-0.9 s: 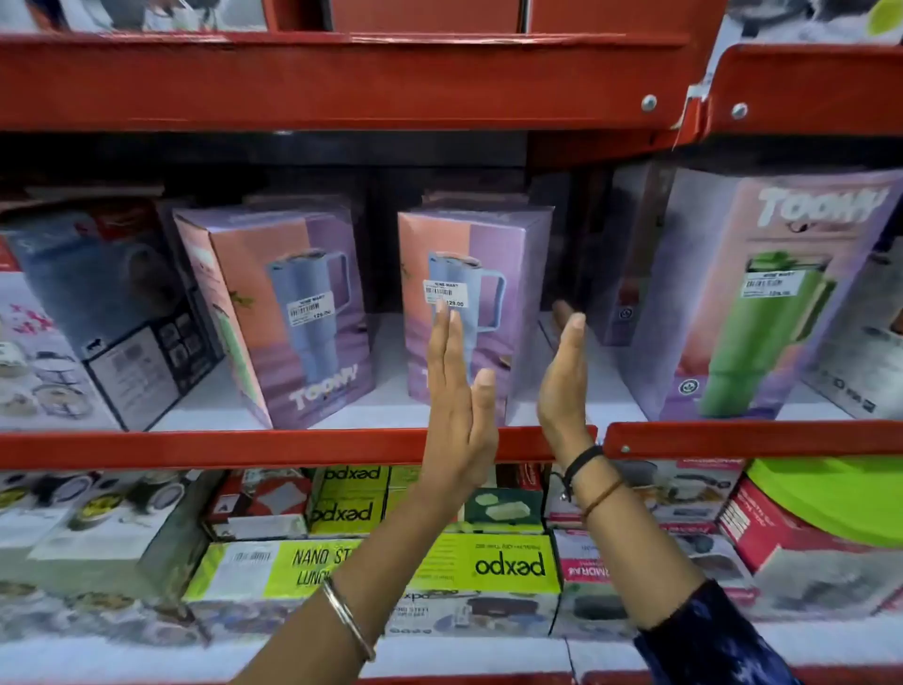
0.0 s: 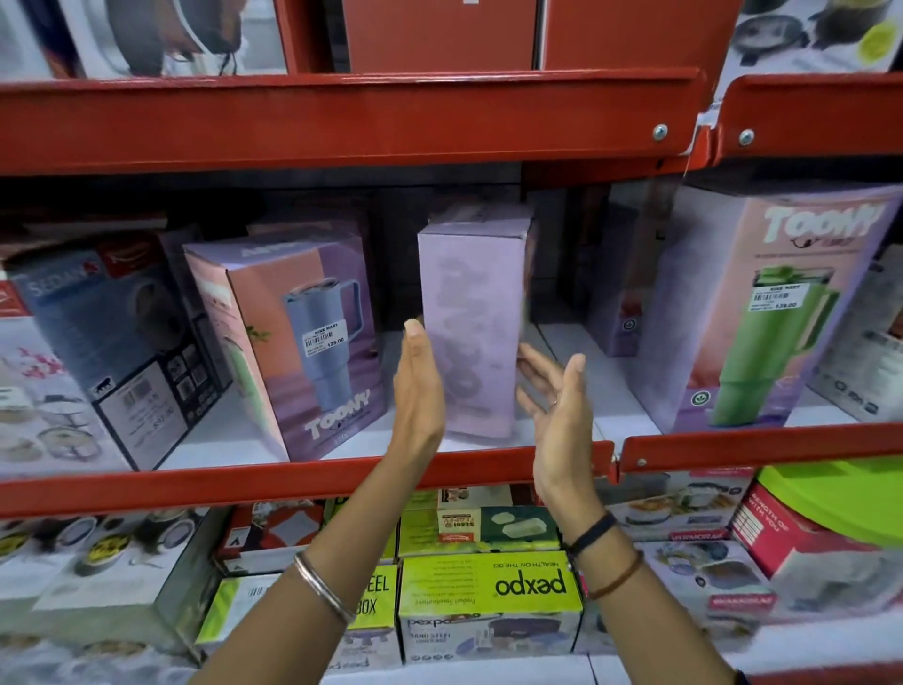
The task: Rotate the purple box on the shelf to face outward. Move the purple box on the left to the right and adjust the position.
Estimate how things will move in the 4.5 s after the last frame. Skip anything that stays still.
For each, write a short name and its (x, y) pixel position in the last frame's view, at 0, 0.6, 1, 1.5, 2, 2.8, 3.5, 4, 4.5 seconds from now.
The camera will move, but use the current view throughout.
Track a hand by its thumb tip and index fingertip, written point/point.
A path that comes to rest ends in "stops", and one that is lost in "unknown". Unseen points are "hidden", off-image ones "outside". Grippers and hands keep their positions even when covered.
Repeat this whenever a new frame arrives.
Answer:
purple Toony tumbler box: (477, 325) (492, 326) (502, 323) (499, 330) stops
left hand: (416, 319)/(421, 308) (446, 383)/(461, 350) (430, 344)/(437, 315) (416, 359)/(426, 325) (156, 397)/(179, 349) (136, 355)/(225, 325) (172, 318)/(241, 319) (152, 353)/(223, 339) (135, 362)/(219, 341)
right hand: (576, 356)/(518, 343) (610, 311)/(568, 313) (622, 323)/(555, 326) (606, 351)/(571, 342) (332, 388)/(336, 352) (378, 326)/(335, 316) (271, 402)/(312, 361) (390, 337)/(355, 323) (378, 360)/(366, 362)

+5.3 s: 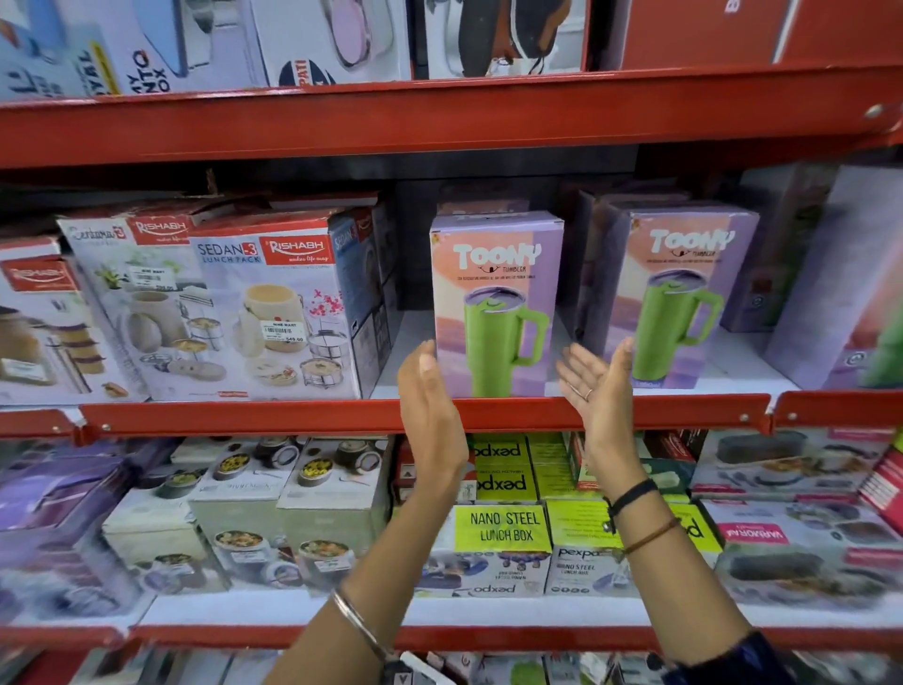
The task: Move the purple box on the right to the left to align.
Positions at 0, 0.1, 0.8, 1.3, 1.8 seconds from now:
purple Toony tumbler box: (672, 297) (672, 297) (664, 297) (673, 302) (688, 305)
left hand: (423, 360)/(433, 337) (467, 381)/(481, 352) (601, 291)/(600, 290) (596, 316)/(610, 311) (620, 312)/(617, 313)
right hand: (624, 346)/(569, 347) (668, 352)/(604, 350) (771, 302)/(710, 319) (792, 319)/(714, 334) (804, 318)/(718, 336)

